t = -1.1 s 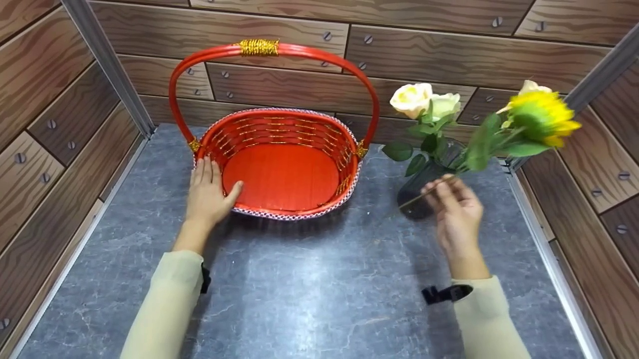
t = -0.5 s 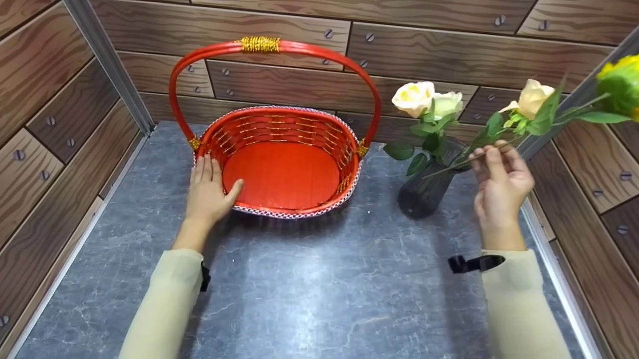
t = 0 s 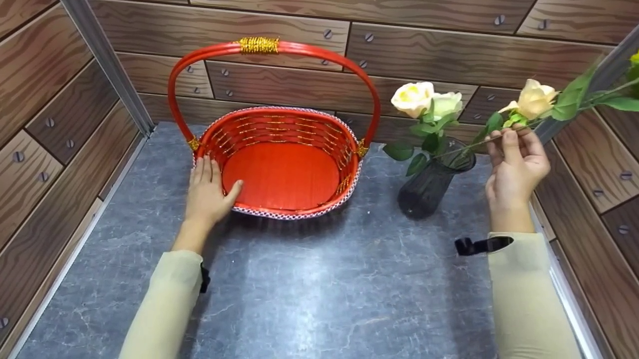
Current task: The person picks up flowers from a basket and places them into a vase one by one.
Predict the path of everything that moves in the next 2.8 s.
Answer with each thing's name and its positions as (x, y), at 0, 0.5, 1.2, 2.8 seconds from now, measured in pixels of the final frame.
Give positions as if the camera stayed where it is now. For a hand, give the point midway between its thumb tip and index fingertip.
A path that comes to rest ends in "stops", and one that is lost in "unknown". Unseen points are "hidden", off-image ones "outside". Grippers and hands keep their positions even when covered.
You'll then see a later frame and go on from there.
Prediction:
yellow sunflower with leafy stem: (574, 108) (574, 107) (526, 109) (456, 154)
right hand: (512, 135) (504, 140) (471, 157) (477, 163)

